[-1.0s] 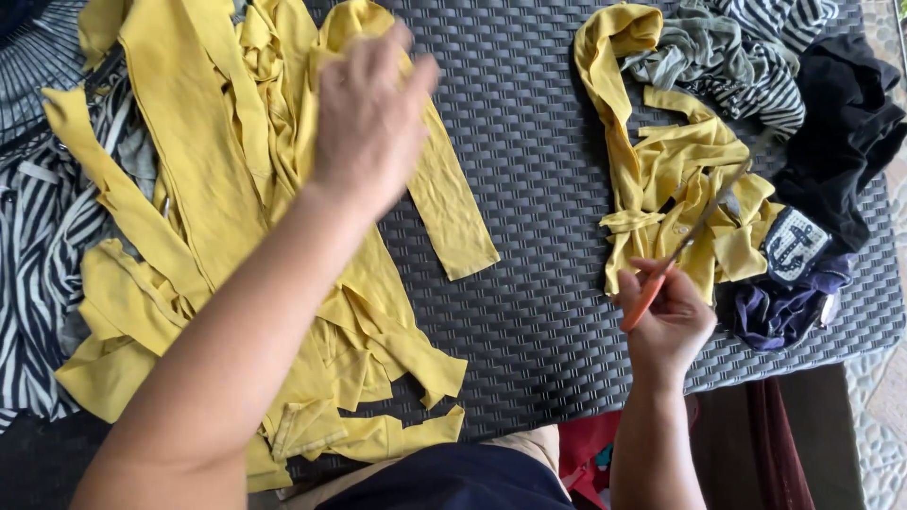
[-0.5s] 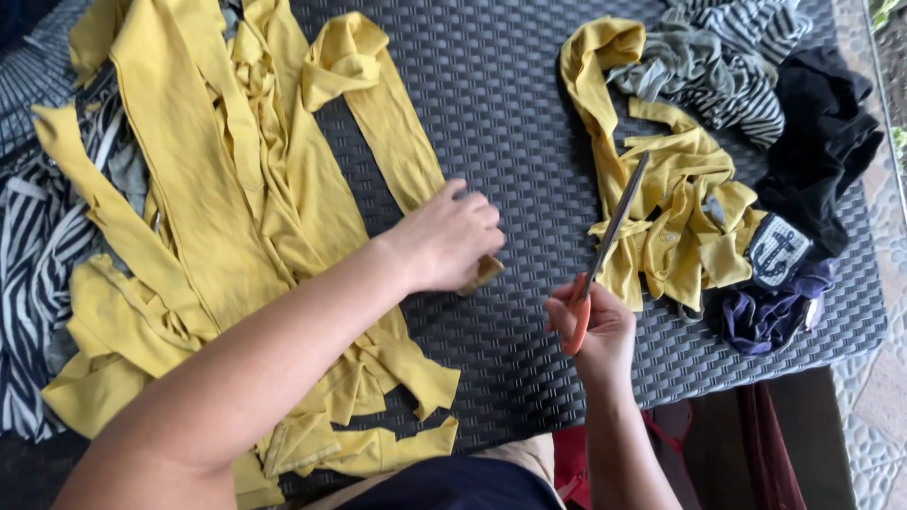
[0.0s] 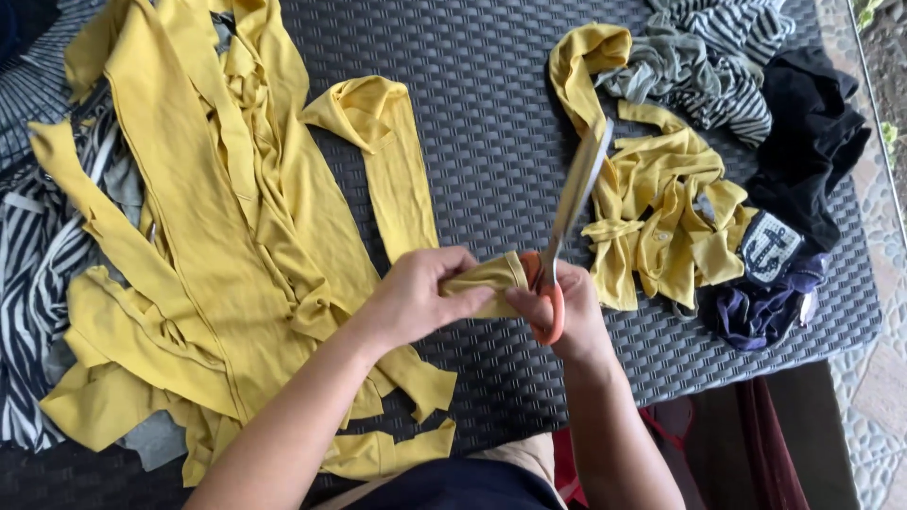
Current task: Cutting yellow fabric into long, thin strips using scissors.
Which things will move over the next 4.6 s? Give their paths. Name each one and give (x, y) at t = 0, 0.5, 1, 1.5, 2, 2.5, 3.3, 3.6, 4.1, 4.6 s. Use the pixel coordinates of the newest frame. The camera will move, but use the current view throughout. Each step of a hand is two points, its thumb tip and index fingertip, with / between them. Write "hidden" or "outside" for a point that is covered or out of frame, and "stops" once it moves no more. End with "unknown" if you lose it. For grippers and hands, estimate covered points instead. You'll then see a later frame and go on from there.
orange-handled scissors: (554, 249) (520, 334) (512, 328) stops
left hand: (492, 308)/(485, 289) (452, 226)/(462, 222) (469, 275)/(464, 232) (474, 274)/(479, 257) (479, 271)/(480, 251) (477, 262)/(476, 243) (468, 258)/(470, 253) (471, 265)/(475, 253) (469, 264)/(476, 247) (482, 274)/(486, 262)
right hand: (509, 293)/(510, 283) (563, 392)/(500, 379) (544, 373)/(491, 354) (545, 373)/(493, 351) (532, 372)/(500, 363) (525, 364)/(513, 371) (523, 369)/(510, 379) (524, 367)/(506, 375) (520, 368)/(508, 378) (541, 369)/(504, 380)

